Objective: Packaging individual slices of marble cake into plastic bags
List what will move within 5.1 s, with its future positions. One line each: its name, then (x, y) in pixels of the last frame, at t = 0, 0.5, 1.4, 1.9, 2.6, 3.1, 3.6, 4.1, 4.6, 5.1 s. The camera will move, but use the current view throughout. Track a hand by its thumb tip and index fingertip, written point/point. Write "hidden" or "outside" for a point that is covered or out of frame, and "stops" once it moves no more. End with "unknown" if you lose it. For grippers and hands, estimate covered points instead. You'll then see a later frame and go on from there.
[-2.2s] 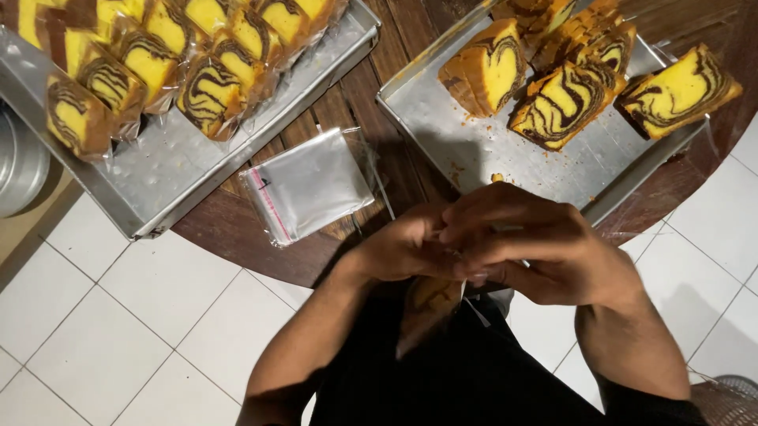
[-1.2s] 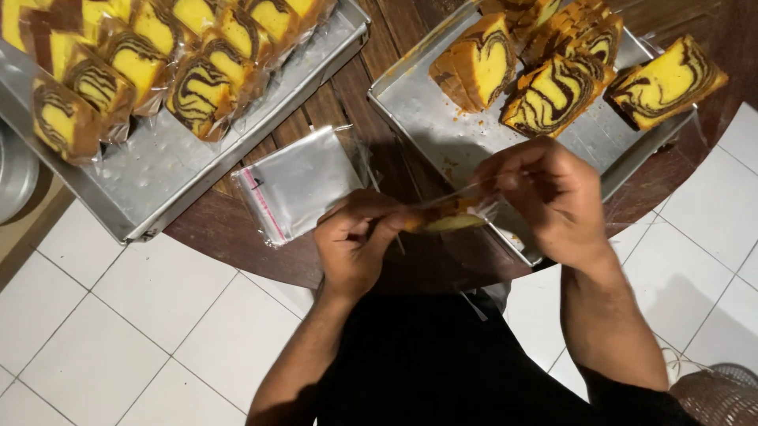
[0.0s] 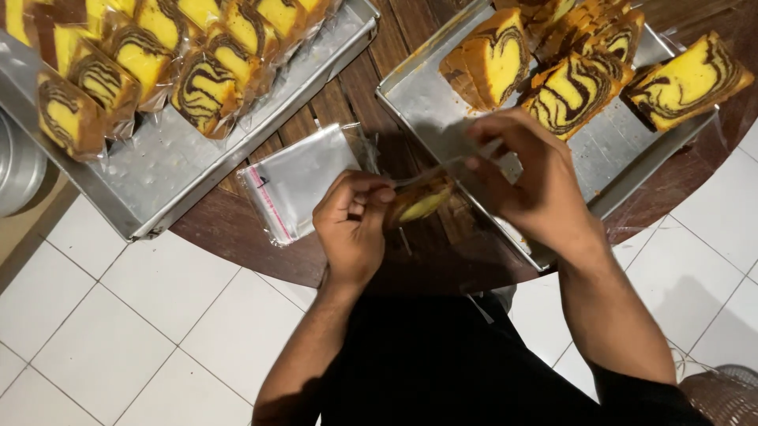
marble cake slice in clear bag: (420, 201) (428, 206) (427, 198) (425, 202) (416, 192) (416, 194) (421, 217) (414, 321) (440, 258) (430, 232)
left hand: (395, 185)/(394, 186) (409, 194)/(410, 192) (412, 188)/(417, 175) (409, 188)/(415, 181) (371, 168)/(379, 167) (374, 163)/(379, 164) (396, 197)/(399, 192) (444, 304)/(446, 299) (324, 190)/(366, 171) (406, 203)/(403, 200)
right hand: (464, 164)/(466, 137) (429, 168)/(428, 173) (433, 183)/(432, 163) (438, 188)/(440, 162) (593, 200)/(656, 195) (697, 255)/(689, 265) (693, 225)/(718, 195) (454, 317)/(398, 249) (451, 255)/(450, 234) (440, 227)/(444, 208)

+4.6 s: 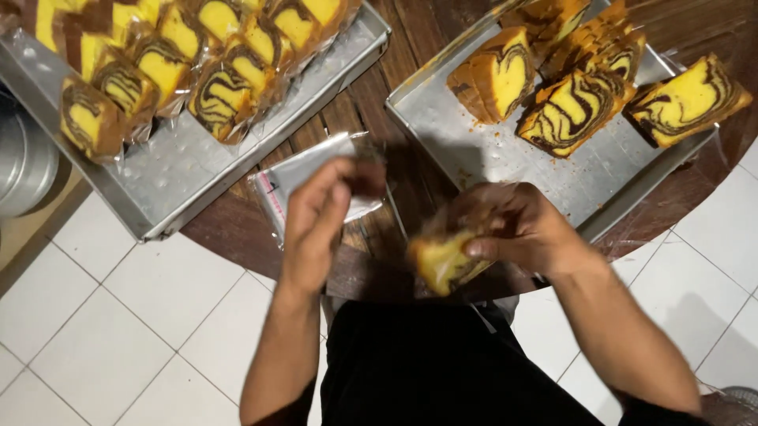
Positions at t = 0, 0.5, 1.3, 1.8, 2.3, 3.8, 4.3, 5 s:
marble cake slice in clear bag: (448, 258) (438, 232) (416, 235) (406, 232) stops
left hand: (337, 185)/(377, 170) (416, 202)/(412, 199) (380, 224)/(379, 227) (367, 232)/(366, 233) (366, 233)/(357, 232) (359, 225)/(373, 224) (367, 226)/(377, 213) (368, 226)/(372, 233)
right hand: (459, 254)/(458, 234) (447, 228)/(451, 210) (460, 236)/(456, 231) (455, 238)/(456, 237) (460, 232)/(459, 235) (464, 221)/(447, 219) (466, 219)/(453, 220) (452, 222)/(443, 226)

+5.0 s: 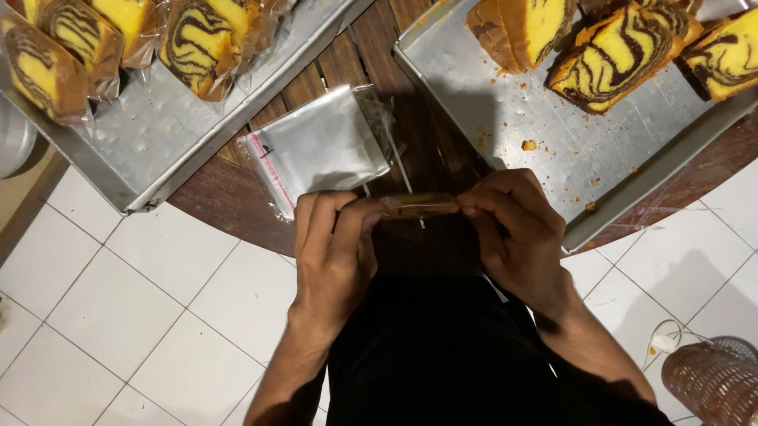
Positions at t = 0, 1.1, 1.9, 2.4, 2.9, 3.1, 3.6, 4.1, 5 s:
marble cake slice in clear bag: (419, 206) (413, 235) (420, 261) (465, 303) (532, 274) (547, 234) (518, 252) (466, 218) (289, 200)
left hand: (375, 205)/(380, 213) (358, 190)/(361, 192) (433, 190)/(462, 192) (490, 238)/(504, 231) (488, 279)/(528, 234) (463, 229)/(517, 204) (494, 249)/(480, 217) (452, 207)/(438, 179) (335, 211)/(296, 223)
right hand: (470, 197)/(460, 203) (467, 270)/(486, 283) (491, 254)/(510, 216) (469, 292)/(459, 257) (558, 247)/(529, 229) (577, 217)/(561, 190) (546, 192)/(533, 189) (491, 243)/(497, 201) (341, 187)/(325, 161)

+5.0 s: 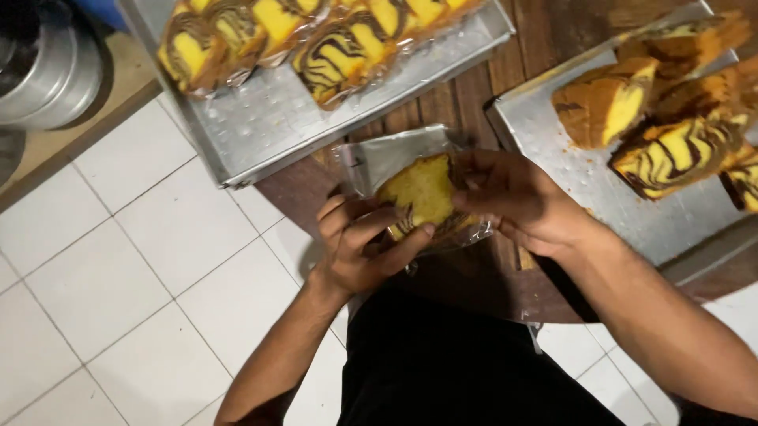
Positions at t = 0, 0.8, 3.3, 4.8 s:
marble cake slice in clear bag: (426, 199) (291, 80) (298, 87) (298, 87)
stack of clear plastic bags: (385, 160) (385, 160) (385, 160) (467, 227)
left hand: (431, 222)/(407, 223) (281, 117)/(255, 87) (664, 284)/(694, 189) (475, 219)/(457, 183)
right hand: (453, 201)/(432, 178) (303, 70)/(308, 37) outside (532, 204)/(557, 185)

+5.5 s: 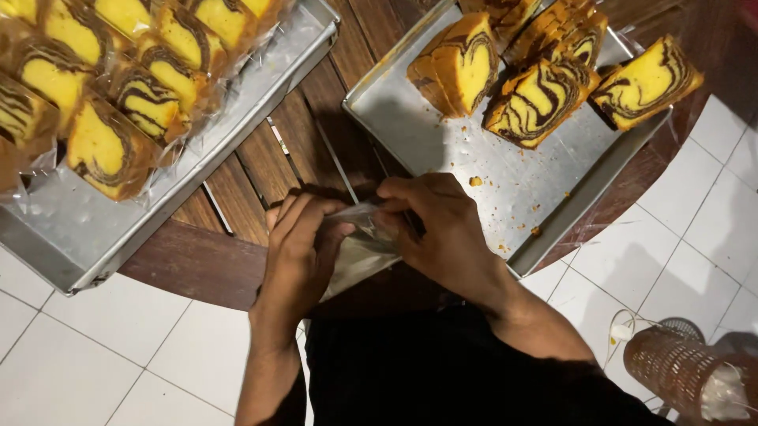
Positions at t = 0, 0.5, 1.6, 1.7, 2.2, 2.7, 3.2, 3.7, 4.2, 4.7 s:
stack of clear plastic bags: (359, 254) (340, 265) (282, 220) stops
single clear plastic bag: (367, 227) (381, 220) (449, 226) (452, 232) (447, 251) (430, 264) (458, 284) (466, 309) (393, 304) (413, 214)
left hand: (356, 225)/(346, 213) (345, 226)/(332, 217) (399, 206)/(397, 199) (401, 208)/(402, 203) (411, 226)/(406, 237) (429, 247)/(409, 204) (433, 250)/(426, 233) (409, 251)/(410, 241) (403, 231)/(408, 218) (338, 283)/(364, 176)
right hand: (389, 213)/(375, 189) (440, 176)/(442, 175) (504, 197)/(517, 199) (511, 206)/(525, 212) (601, 202)/(538, 198) (453, 250)/(446, 230) (451, 242)/(452, 227) (476, 243)/(417, 242) (437, 318)/(413, 278) (435, 223)/(416, 203)

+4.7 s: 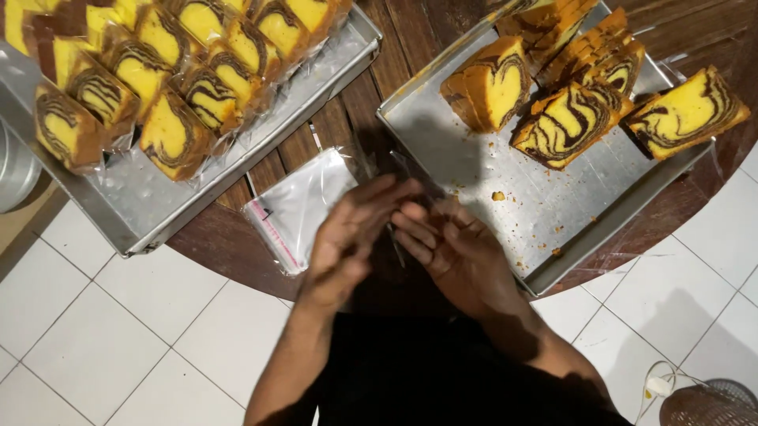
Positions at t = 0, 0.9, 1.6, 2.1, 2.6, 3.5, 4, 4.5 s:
single clear plastic bag: (429, 219) (429, 210) (427, 222) (408, 223) (378, 210) (357, 207) (348, 208) (384, 221)
left hand: (349, 268)/(387, 177) (419, 232)/(427, 206) (412, 241)/(396, 147) (403, 229)/(408, 182) (343, 188)/(360, 158) (295, 172)/(338, 162) (295, 192)/(339, 158) (341, 241)/(372, 164)
right hand: (449, 230)/(433, 208) (507, 268)/(435, 200) (510, 246)/(430, 189) (497, 243)/(415, 195) (478, 296)/(406, 220) (522, 185)/(536, 134) (421, 334)/(399, 257) (445, 271)/(406, 221)

